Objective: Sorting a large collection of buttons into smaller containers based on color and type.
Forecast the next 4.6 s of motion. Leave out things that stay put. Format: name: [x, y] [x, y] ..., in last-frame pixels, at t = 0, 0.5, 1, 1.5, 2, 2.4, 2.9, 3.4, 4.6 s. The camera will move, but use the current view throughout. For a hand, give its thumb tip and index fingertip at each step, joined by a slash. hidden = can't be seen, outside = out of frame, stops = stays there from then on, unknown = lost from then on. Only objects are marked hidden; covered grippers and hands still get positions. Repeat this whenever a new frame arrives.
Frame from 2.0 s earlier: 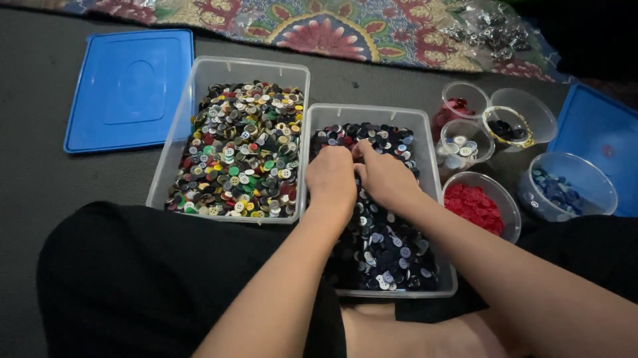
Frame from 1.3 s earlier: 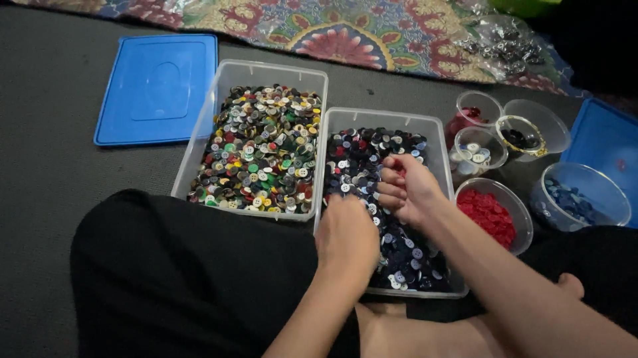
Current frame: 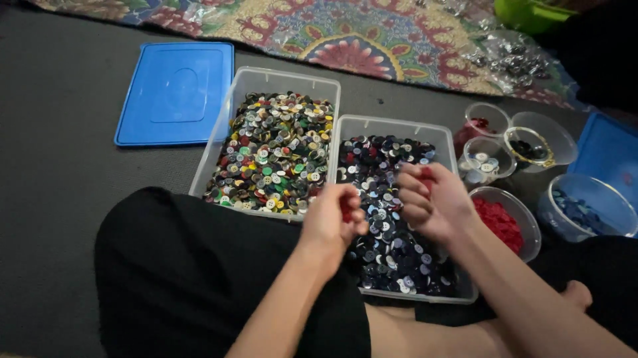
handful of red buttons: [427, 176] [526, 210] hidden hidden hidden hidden hidden hidden hidden
handful of dark mixed buttons: hidden hidden hidden hidden [400, 151] [396, 151] [398, 153] [402, 160] [420, 231]
left hand: [352, 186]/[351, 192] [494, 164]/[540, 192] [513, 192]/[523, 195] [426, 171]/[405, 151] [368, 132]/[365, 129] [375, 127]/[372, 132] [387, 141]/[374, 133] [376, 141]/[376, 133] [390, 203]/[398, 212]
right hand: [421, 164]/[422, 170] [522, 188]/[503, 195] [528, 218]/[509, 201] [454, 171]/[450, 165] [425, 133]/[423, 131] [414, 148]/[414, 133] [412, 159]/[410, 140] [435, 153]/[421, 137] [453, 189]/[453, 218]

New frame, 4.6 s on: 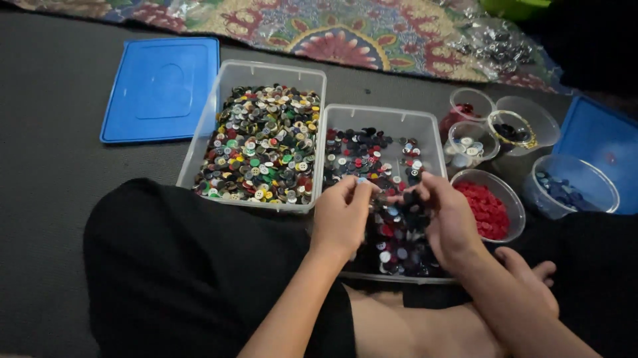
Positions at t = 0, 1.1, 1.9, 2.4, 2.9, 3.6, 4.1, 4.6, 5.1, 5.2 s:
left hand: [369, 188]/[378, 196] [354, 205]/[372, 175] [359, 197]/[373, 173] [362, 200]/[373, 179] [374, 208]/[365, 184] [359, 207]/[377, 195] [320, 195]/[325, 189] [317, 193]/[322, 167] [325, 174]/[324, 163] [325, 175]/[324, 164]
right hand: [429, 173]/[430, 200] [405, 216]/[402, 204] [380, 124]/[380, 131] [514, 111]/[503, 123] [466, 178]/[450, 172] [425, 229]/[416, 216] [390, 237]/[386, 218] [390, 247]/[393, 216] [360, 280]/[370, 273] [361, 281]/[372, 271]

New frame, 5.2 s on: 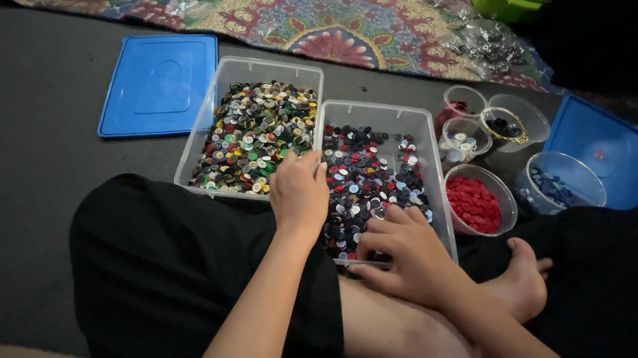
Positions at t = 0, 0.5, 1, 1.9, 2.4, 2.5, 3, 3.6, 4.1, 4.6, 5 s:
left hand: [319, 169]/[318, 157] [366, 201]/[362, 194] [372, 210]/[365, 205] [379, 191]/[375, 187] [386, 192]/[381, 189] [386, 185]/[384, 190] [378, 187]/[369, 198] [382, 212]/[383, 215] [375, 235]/[377, 233] [375, 203]/[377, 208] [376, 194]/[376, 207]
right hand: [356, 272]/[367, 262] [384, 220]/[385, 203] [392, 212]/[391, 207] [399, 208]/[398, 203] [457, 176]/[448, 172] [457, 179]/[449, 173] [405, 221]/[404, 216] [438, 188]/[438, 198] [414, 218]/[419, 234] [401, 256]/[403, 248] [393, 252]/[400, 247]

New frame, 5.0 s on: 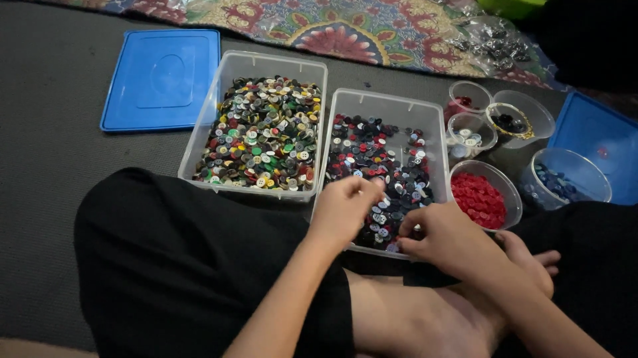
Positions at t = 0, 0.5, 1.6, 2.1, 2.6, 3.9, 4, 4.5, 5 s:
left hand: [381, 187]/[380, 201] [386, 231]/[383, 228] [369, 182]/[370, 186] [372, 205]/[376, 203] [370, 181]/[369, 180] [386, 219]/[370, 230] [376, 227]/[366, 226] [371, 200]/[369, 205] [339, 166]/[352, 181]
right hand: [397, 245]/[403, 241] [431, 192]/[428, 202] [423, 243]/[424, 232] [425, 217]/[425, 218] [431, 193]/[431, 202] [404, 248]/[401, 246] [405, 242]/[402, 238] [439, 188]/[425, 182] [398, 179]/[388, 189]

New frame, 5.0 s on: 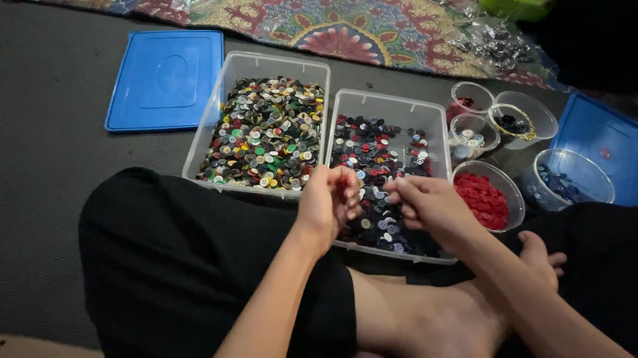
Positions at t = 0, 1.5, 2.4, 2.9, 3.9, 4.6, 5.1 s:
left hand: [339, 166]/[352, 181] [383, 192]/[384, 190] [362, 209]/[367, 210] [360, 208]/[365, 212] [328, 225]/[332, 217] [340, 211]/[340, 216] [345, 190]/[350, 198]
right hand: [398, 178]/[388, 189] [394, 184]/[384, 194] [381, 204]/[374, 197] [377, 201]/[381, 203] [364, 206]/[374, 225] [374, 230]/[367, 222] [378, 193]/[379, 199]

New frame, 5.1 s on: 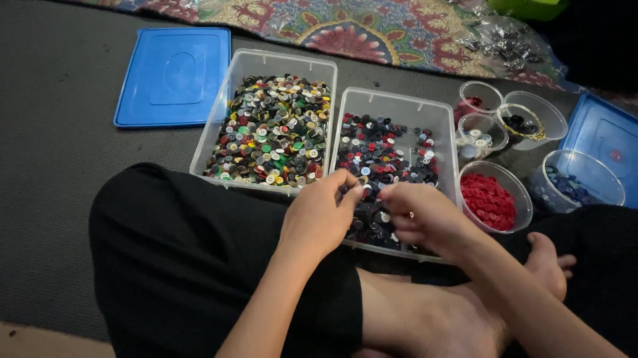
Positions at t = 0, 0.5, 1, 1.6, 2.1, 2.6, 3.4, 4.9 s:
small bunch of red buttons: hidden [329, 177] hidden hidden hidden hidden [328, 162] hidden
left hand: [354, 191]/[358, 199] [328, 158]/[340, 165] [359, 200]/[354, 205] [357, 201]/[356, 201] [339, 179]/[341, 176] [336, 198]/[338, 198] [333, 146]/[329, 166] [378, 163]/[374, 155]
right hand: [386, 194]/[387, 200] [396, 168]/[404, 194] [372, 237]/[369, 236] [373, 198]/[378, 220] [430, 170]/[432, 167] [368, 199]/[364, 186] [406, 143]/[394, 150] [423, 136]/[425, 153]

